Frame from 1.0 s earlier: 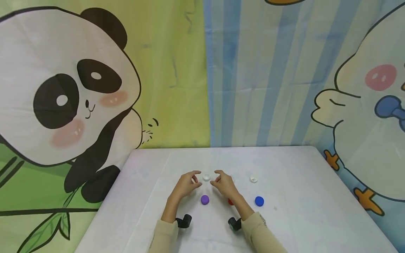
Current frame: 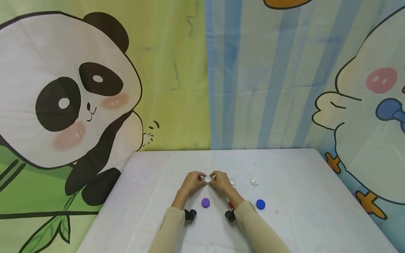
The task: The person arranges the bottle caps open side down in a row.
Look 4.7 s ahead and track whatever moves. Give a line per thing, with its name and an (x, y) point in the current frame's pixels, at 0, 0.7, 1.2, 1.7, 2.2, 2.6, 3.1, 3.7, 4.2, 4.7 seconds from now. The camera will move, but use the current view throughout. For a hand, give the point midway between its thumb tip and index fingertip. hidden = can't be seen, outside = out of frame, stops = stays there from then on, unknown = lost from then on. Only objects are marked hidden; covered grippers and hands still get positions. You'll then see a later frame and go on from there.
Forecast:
white bottle cap with blue logo: (208, 179) (213, 167) (222, 176) (227, 186) (229, 187) (231, 186) (229, 188) (229, 189) (225, 182) (228, 187)
left hand: (205, 180) (210, 169) (218, 179) (222, 189) (225, 190) (223, 186) (225, 191) (224, 191) (220, 184) (224, 189)
right hand: (208, 181) (213, 169) (224, 179) (228, 189) (231, 190) (232, 190) (231, 192) (231, 192) (229, 194) (231, 191)

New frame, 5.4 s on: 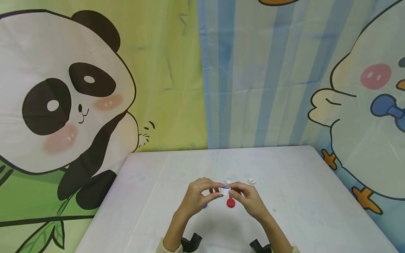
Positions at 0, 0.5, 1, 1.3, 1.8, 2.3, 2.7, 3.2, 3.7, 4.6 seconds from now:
white bottle cap with blue logo: (225, 190) (226, 188) (221, 184) (213, 174) (206, 176) (206, 183) stops
left hand: (221, 192) (220, 190) (217, 186) (210, 176) (203, 177) (203, 185) (203, 185) (207, 178) (224, 181) (226, 178)
right hand: (227, 191) (227, 191) (222, 186) (214, 176) (206, 178) (206, 185) (206, 186) (218, 179) (231, 178) (230, 178)

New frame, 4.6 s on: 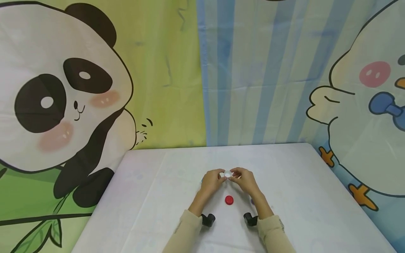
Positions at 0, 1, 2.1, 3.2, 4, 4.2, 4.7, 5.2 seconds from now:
plain white bottle cap: (228, 174) (229, 185) (228, 185) (228, 186) (226, 180) (227, 179) (232, 185) (233, 187)
left hand: (225, 176) (225, 188) (223, 186) (223, 190) (222, 183) (223, 183) (227, 188) (229, 189)
right hand: (228, 176) (230, 187) (229, 187) (228, 188) (231, 188) (231, 189) stops

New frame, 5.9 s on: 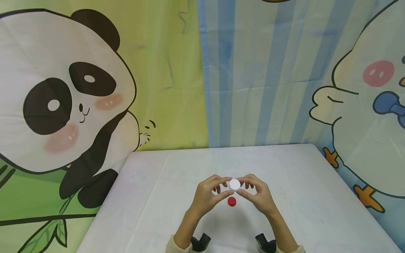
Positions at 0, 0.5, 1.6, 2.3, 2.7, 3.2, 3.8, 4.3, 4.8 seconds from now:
white bottle cap with gray square mark: hidden hidden hidden hidden hidden (253, 179) (253, 179) (250, 178) (250, 166)
left hand: (230, 187) (230, 184) (229, 180) (228, 183) (235, 176) (245, 172) (247, 179) (248, 178) (247, 168)
right hand: (236, 187) (236, 184) (232, 181) (233, 184) (243, 177) (255, 176) (254, 179) (252, 180) (252, 168)

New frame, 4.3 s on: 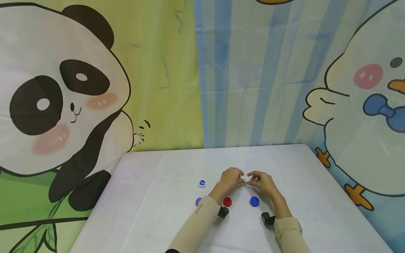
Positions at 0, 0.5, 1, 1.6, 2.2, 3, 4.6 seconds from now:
white bottle cap with gray square mark: (246, 178) (246, 166) (245, 166) (235, 182) (234, 185) (232, 185) (231, 189)
left hand: (243, 179) (243, 168) (241, 168) (231, 185) (229, 188) (227, 188) (227, 191)
right hand: (247, 180) (248, 168) (247, 168) (237, 186) (235, 189) (234, 189) unknown

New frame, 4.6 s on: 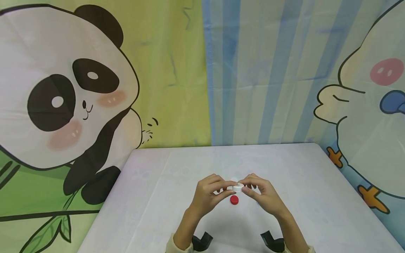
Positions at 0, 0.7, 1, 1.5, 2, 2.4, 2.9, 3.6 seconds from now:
white bottle cap with gray square mark: (238, 188) (238, 185) (238, 185) (244, 179) (256, 168) (257, 176) (257, 182) (258, 183)
left hand: (234, 190) (233, 188) (234, 188) (240, 181) (253, 170) (255, 177) (255, 183) (255, 185)

